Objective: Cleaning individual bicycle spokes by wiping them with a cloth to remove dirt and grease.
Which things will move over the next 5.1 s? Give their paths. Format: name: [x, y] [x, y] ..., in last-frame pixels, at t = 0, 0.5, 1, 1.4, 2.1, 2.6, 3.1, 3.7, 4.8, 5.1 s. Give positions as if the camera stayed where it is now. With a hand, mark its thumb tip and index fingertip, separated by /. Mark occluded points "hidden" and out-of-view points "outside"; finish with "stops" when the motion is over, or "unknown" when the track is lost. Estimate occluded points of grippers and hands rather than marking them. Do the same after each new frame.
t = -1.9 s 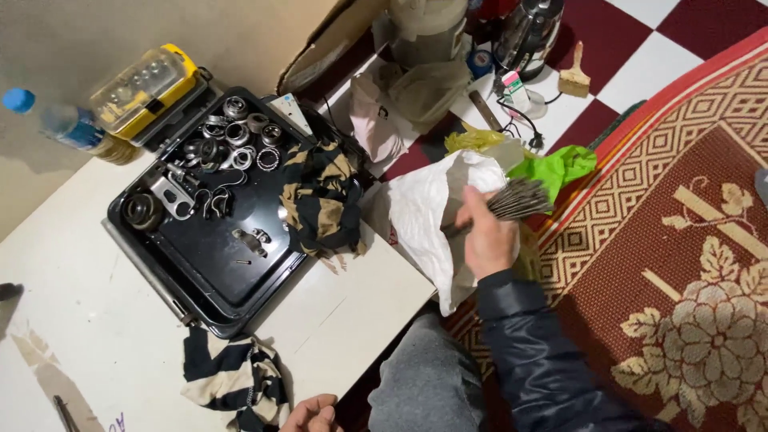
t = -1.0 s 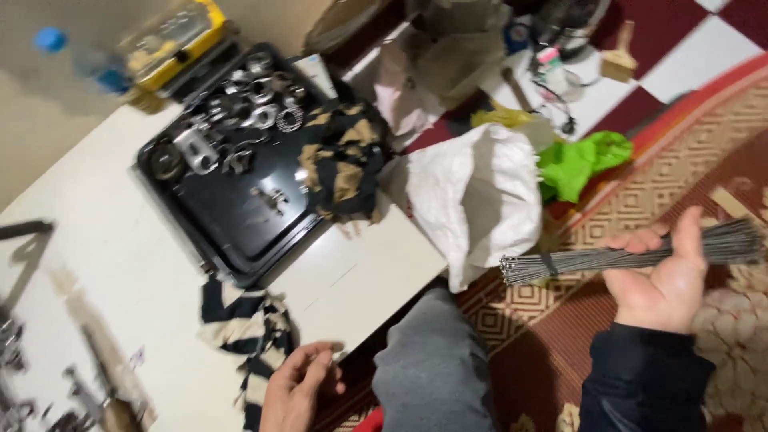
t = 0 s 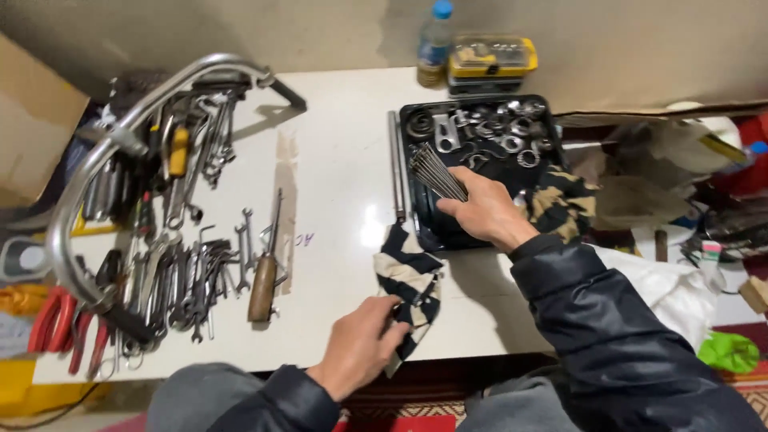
large bundle of steel spokes: [446, 186] [443, 202] [433, 208] outside outside outside outside outside outside outside
black and cream striped cloth: [408, 286] [451, 311] [466, 335] [471, 329] [313, 377] outside outside outside outside outside
white woven sack: [660, 294] [660, 294] [660, 294] [660, 294] [660, 294] [660, 294] [293, 260] [231, 276] [490, 280] [490, 280]
black rubber tie: [491, 258] [451, 249] [433, 243] outside outside outside outside outside outside outside
left hand: [400, 328]/[394, 302] [455, 368]/[454, 335] [467, 389]/[462, 377] [469, 393]/[469, 370] [366, 359]/[351, 330] [279, 414]/[254, 389] outside outside [230, 293]/[212, 296] [219, 292]/[226, 287]
right hand: [446, 208]/[443, 179] [442, 185]/[442, 167] [440, 188]/[453, 151] [427, 198]/[451, 170] [377, 335]/[372, 293] [438, 237]/[451, 212] [319, 279]/[310, 267] [235, 330]/[234, 319] [203, 335]/[192, 314] [243, 323]/[239, 301]

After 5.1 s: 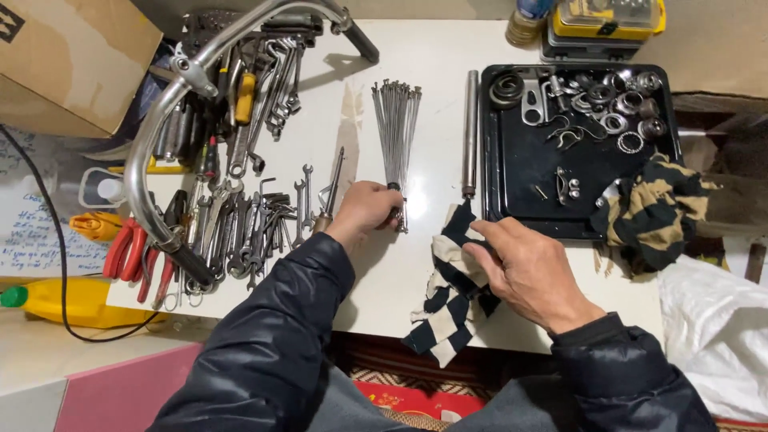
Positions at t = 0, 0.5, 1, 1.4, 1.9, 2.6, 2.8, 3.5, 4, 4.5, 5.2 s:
large bundle of steel spokes: [396, 156] [420, 167] [499, 182] [549, 182] [581, 163] [516, 201] [443, 242] [356, 399] [304, 413] [409, 347] [396, 348]
small tied bundle of steel spokes: hidden hidden [429, 183] [429, 183] [423, 181] [406, 203] [420, 230] hidden hidden hidden hidden
wooden-handled screwdriver: [326, 214] [326, 214] [326, 214] [326, 214] [326, 214] [326, 214] [326, 214] [326, 214] [326, 214] [330, 231] [313, 216]
black rubber tie: [394, 187] [425, 208] hidden hidden hidden hidden hidden hidden hidden hidden [479, 327]
bent steel key wrench: [352, 235] [352, 235] [352, 235] [352, 235] [352, 235] [352, 235] [352, 235] [352, 235] [342, 221] [332, 206] [320, 200]
left hand: [397, 203]/[394, 203] [424, 218]/[415, 215] [472, 265]/[480, 263] [491, 249]/[488, 250] [433, 215]/[412, 204] [420, 229]/[412, 227] [429, 232]/[438, 244] [435, 311]/[443, 321] [383, 256]/[376, 256] [361, 227]/[339, 201] [325, 209]/[320, 202]
right hand: [472, 247]/[472, 228] [472, 244]/[470, 233] [454, 231]/[449, 220] [496, 226]/[500, 211] [523, 223]/[517, 215] [509, 228]/[496, 230] [460, 260]/[457, 254] [407, 283]/[410, 250] [402, 268]/[404, 270] [502, 195]/[485, 211] [481, 206]/[468, 223]

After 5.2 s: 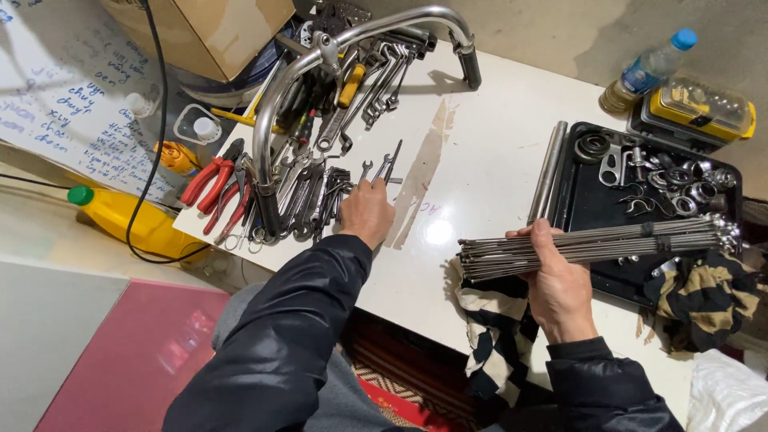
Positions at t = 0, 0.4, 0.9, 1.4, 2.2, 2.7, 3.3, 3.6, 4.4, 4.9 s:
large bundle of steel spokes: [594, 247] [572, 240] [569, 250] [481, 267] [504, 271] [492, 249] [460, 237] [463, 235] [473, 266] [475, 269]
small tied bundle of steel spokes: hidden hidden hidden hidden [427, 239] [411, 225] stops
wooden-handled screwdriver: [378, 198] [359, 188] [360, 194] stops
black rubber tie: [662, 244] [632, 224] [631, 219] [504, 209] [508, 214] [492, 186] [460, 175] [456, 176] [508, 222] [513, 225]
left hand: [379, 198]/[377, 190] [366, 196]/[355, 187] [361, 199]/[349, 188] [464, 231]/[456, 249] [434, 213]/[429, 213] [436, 207]/[423, 192] [466, 195]/[464, 193] [458, 187]/[471, 181] [493, 215]/[504, 234] [504, 227]/[505, 220]
right hand: [544, 221]/[526, 235] [524, 222]/[507, 239] [538, 219]/[520, 241] [458, 261]/[467, 265] [491, 246]/[487, 262] [480, 262]/[484, 246] [452, 272]/[477, 224] [468, 263]/[483, 250] [513, 234]/[515, 225] [521, 229]/[519, 227]

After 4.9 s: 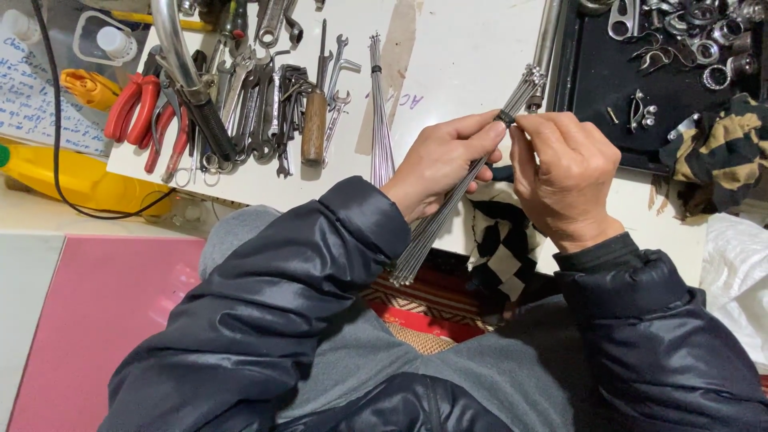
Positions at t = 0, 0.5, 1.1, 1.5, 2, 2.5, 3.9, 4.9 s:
large bundle of steel spokes: [466, 178] [456, 162] [462, 198] [464, 198] [459, 207] [460, 181] [427, 169] [464, 173]
black rubber tie: [505, 118] [485, 126] [500, 139] [500, 142] [503, 147] [498, 147] [501, 145] [514, 151]
left hand: [496, 122]/[494, 116] [487, 140]/[485, 123] [493, 166]/[490, 133] [494, 168]/[487, 136] [496, 174]/[490, 149] [482, 169]/[484, 147] [470, 157]/[488, 146] [491, 159]/[504, 155]
right hand: [515, 120]/[514, 118] [577, 105]/[571, 115] [516, 140]/[504, 138] [520, 141]/[514, 141] [529, 139]/[519, 141] [510, 146]/[504, 143] [568, 133]/[560, 132] [584, 129]/[586, 121]

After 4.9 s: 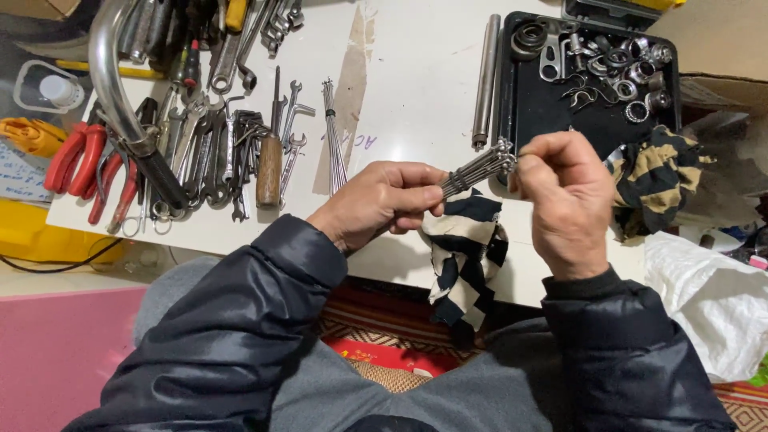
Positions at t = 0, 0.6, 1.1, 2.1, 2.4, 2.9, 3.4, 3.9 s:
large bundle of steel spokes: [414, 204] [428, 206] [428, 201] [429, 200] [430, 200] [410, 203] [400, 211] [389, 199]
black rubber tie: [458, 181] [463, 175] [462, 171] [459, 164] [458, 169] [468, 178] [464, 195] [469, 190]
left hand: [437, 190]/[450, 184] [452, 179]/[468, 165] [451, 173]/[468, 168] [446, 167]/[459, 172] [456, 178]/[467, 179] [454, 188]/[457, 167] [446, 202]/[453, 188] [424, 182]/[437, 171]
right hand: [519, 159]/[519, 152] [524, 166]/[525, 159] [522, 164]/[521, 159] [492, 182]/[505, 164] [471, 182]/[471, 166] [486, 190]/[484, 182] [523, 179]/[521, 169] [493, 202]/[491, 193]

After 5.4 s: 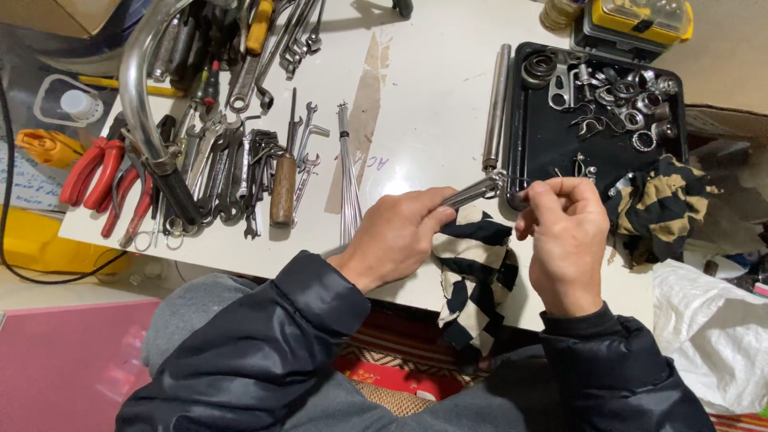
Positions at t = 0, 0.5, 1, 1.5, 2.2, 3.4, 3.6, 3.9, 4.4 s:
large bundle of steel spokes: [414, 220] [433, 228] [406, 219] [408, 225] [435, 200] [373, 202] [362, 196] [357, 188] [359, 190]
small tied bundle of steel spokes: [349, 178] [349, 178] [349, 178] [349, 178] [323, 171] [316, 166] stops
black and cream striped cloth: [474, 274] [474, 274] [474, 274] [474, 274] [474, 274] [474, 274] [474, 274] [460, 260] [479, 256]
black rubber tie: [516, 192] [524, 188] [545, 207] [566, 228] stops
left hand: [451, 210]/[459, 196] [462, 206]/[481, 209] [424, 162]/[441, 161] [392, 150]/[405, 150] [335, 187]/[334, 177] [386, 201]/[374, 194] [364, 193]/[360, 185] [355, 186]/[351, 172] [354, 180]/[340, 178]
right hand: [533, 186]/[537, 188] [528, 197]/[529, 190] [586, 225]/[603, 225] [395, 281]/[395, 252] [421, 236]/[422, 231] [359, 265]/[382, 221] [376, 261]/[392, 217] [457, 275]/[449, 224] [488, 238]/[485, 209]

